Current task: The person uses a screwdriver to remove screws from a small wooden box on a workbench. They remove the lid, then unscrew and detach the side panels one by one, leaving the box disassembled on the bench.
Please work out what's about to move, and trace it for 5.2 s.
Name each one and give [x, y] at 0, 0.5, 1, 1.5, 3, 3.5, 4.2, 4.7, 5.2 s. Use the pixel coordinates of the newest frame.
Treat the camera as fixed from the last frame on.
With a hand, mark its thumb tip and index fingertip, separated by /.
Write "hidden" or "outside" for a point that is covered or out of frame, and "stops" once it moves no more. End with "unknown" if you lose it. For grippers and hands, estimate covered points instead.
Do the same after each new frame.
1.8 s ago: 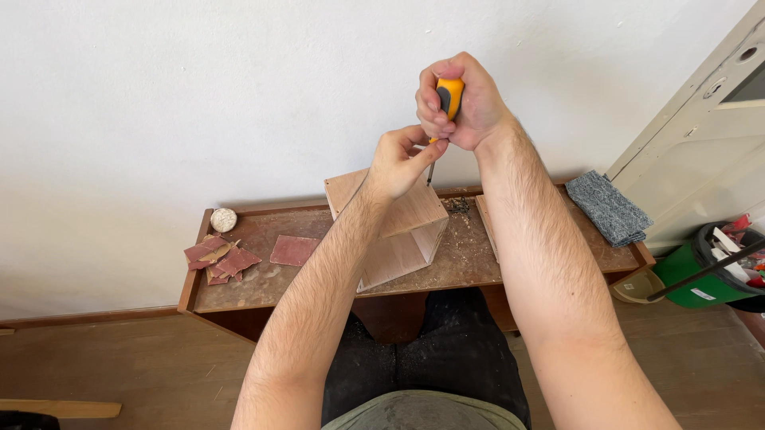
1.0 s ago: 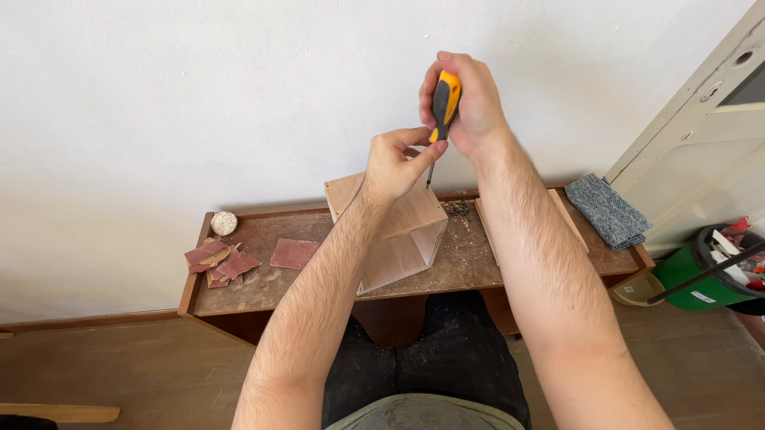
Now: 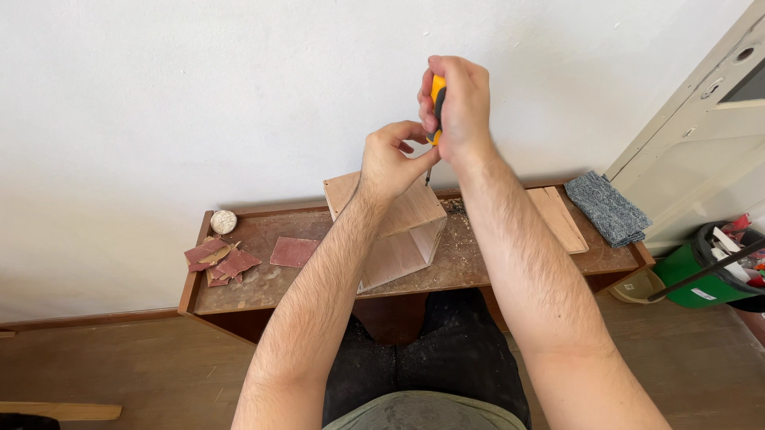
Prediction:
right hand: [431, 63]/[429, 93] [433, 58]/[425, 97] [432, 49]/[423, 90] [423, 77]/[428, 109] [435, 56]/[423, 74] [436, 70]/[431, 90] [421, 58]/[440, 86] [430, 94]/[435, 67] [424, 116]/[435, 76]

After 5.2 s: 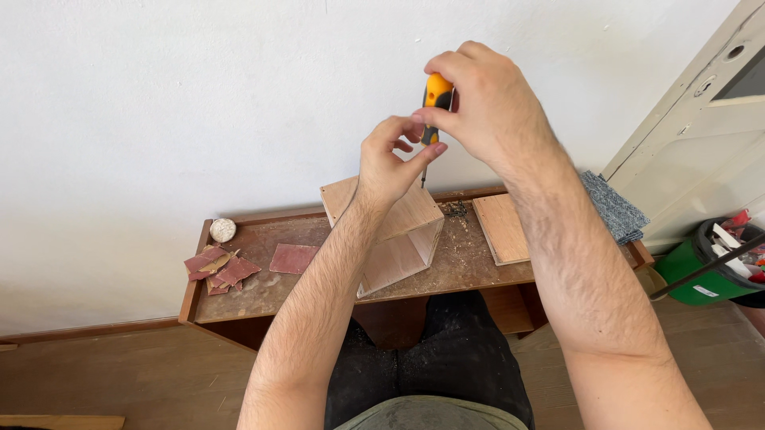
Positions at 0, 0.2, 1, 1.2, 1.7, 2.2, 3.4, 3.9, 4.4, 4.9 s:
yellow and black screwdriver: [433, 121] [428, 116] [399, 126] [375, 117] [387, 117] [425, 125] [463, 244] [448, 256] [444, 253] [493, 315]
small wooden box: [386, 234] [386, 234] [386, 234] [386, 234] [386, 234] [386, 234] [380, 229] [367, 239] stops
square plywood side panel: [386, 207] [386, 207] [386, 207] [386, 207] [386, 207] [386, 207] [385, 223] [399, 264] [395, 274] [394, 271]
left hand: [442, 146]/[425, 130] [430, 136]/[429, 123] [423, 133]/[393, 142] [399, 121]/[379, 129] [412, 122]/[400, 115] [424, 144]/[424, 139] [336, 199]/[335, 209] [375, 267]/[358, 272] [370, 285]/[355, 287] [471, 328]/[471, 299]
right hand: [419, 118]/[430, 79] [440, 110]/[425, 72] [414, 189]/[426, 185] [420, 179]/[421, 176] [451, 209]/[447, 204] [398, 128]/[412, 96] [437, 242]/[444, 227] [424, 262]/[432, 241] [440, 263]/[434, 252] [508, 308]/[522, 322]

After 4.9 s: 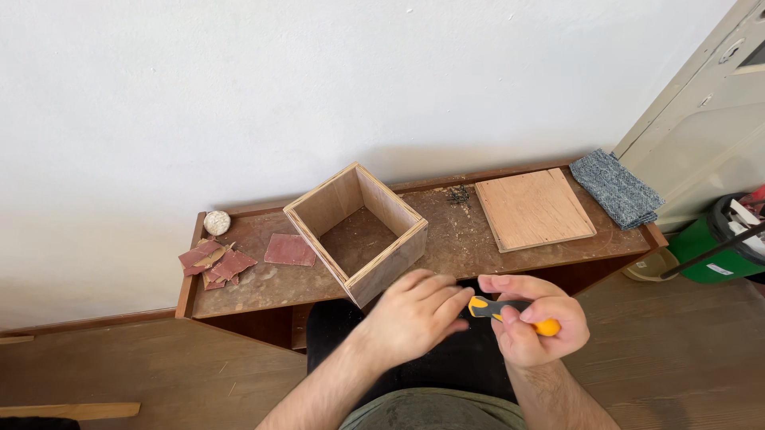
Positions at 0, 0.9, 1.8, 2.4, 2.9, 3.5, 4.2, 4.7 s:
yellow and black screwdriver: [493, 309] [486, 275] [478, 276] [482, 277] [481, 276] [479, 289] [487, 279] [484, 277]
left hand: [470, 323]/[470, 293] [412, 247]/[410, 209] stops
right hand: [508, 304]/[523, 318] [493, 293]/[497, 288] [489, 298]/[500, 283] [491, 305]/[501, 277] [507, 297]/[488, 295] [520, 288]/[478, 302] [514, 299]/[500, 300] [510, 296]/[496, 299]

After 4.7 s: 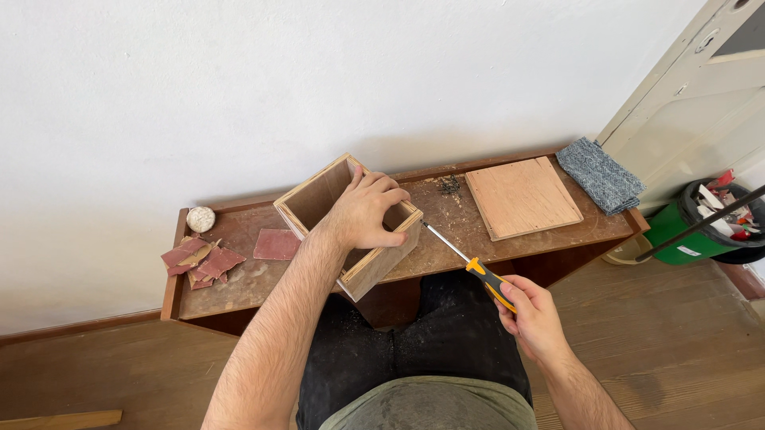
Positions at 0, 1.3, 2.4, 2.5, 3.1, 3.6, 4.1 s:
right hand: [503, 285]/[489, 289] [488, 298]/[490, 287] [502, 284]/[505, 275] [495, 295]/[498, 277] [500, 277]/[469, 300] [520, 269]/[487, 287] [490, 303]/[490, 284]

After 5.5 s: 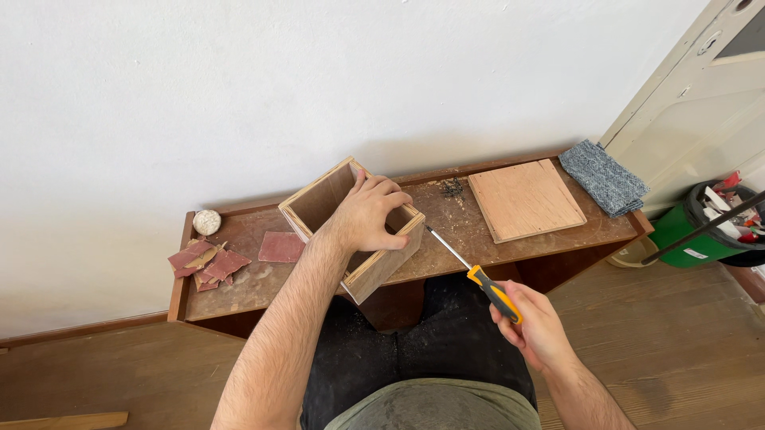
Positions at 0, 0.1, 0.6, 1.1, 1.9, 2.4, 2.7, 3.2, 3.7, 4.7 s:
yellow and black screwdriver: [478, 276] [479, 275] [478, 277] [474, 279] [468, 285] [473, 282] [487, 254] [454, 226] stops
right hand: [509, 283]/[485, 289] [494, 297]/[490, 280] [489, 299]/[488, 281] [484, 298]/[484, 283] [474, 280]/[459, 293] [470, 293]/[467, 290] [460, 251]/[459, 265] [426, 227]/[423, 232] [426, 226]/[426, 231] [423, 238]/[432, 229]

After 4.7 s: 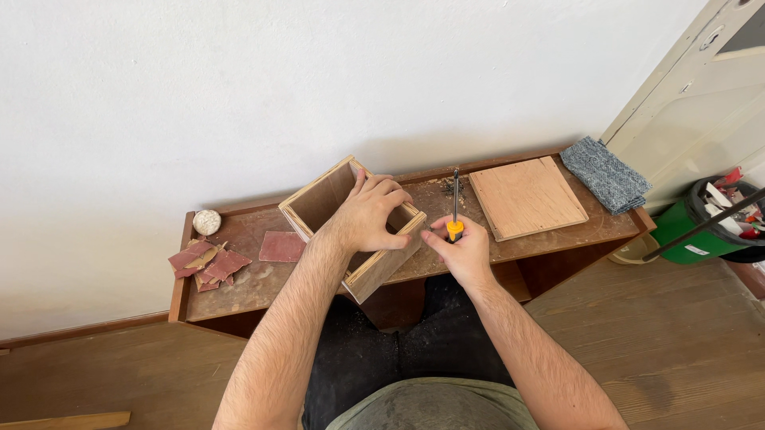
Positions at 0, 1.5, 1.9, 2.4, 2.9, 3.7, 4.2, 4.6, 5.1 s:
yellow and black screwdriver: [455, 227] [479, 196] [477, 178] [454, 228] [444, 225] stops
square plywood side panel: [387, 260] [387, 261] [385, 262] [386, 261] [386, 261] [413, 280] [501, 233] [539, 195] [527, 192]
left hand: [410, 243]/[409, 205] [410, 244]/[408, 206] [408, 244]/[407, 206] [410, 243]/[408, 206] [410, 243]/[406, 206] [420, 222]/[407, 206] [418, 226]/[406, 208] [415, 232]/[407, 209] [414, 234]/[408, 209]
right hand: [424, 236]/[433, 227] [459, 203]/[467, 208] [458, 180]/[468, 192] [452, 241]/[457, 224] [438, 259]/[446, 263] [396, 297]/[413, 279] [531, 240]/[523, 221] [572, 181]/[577, 170] [543, 185]/[563, 189]

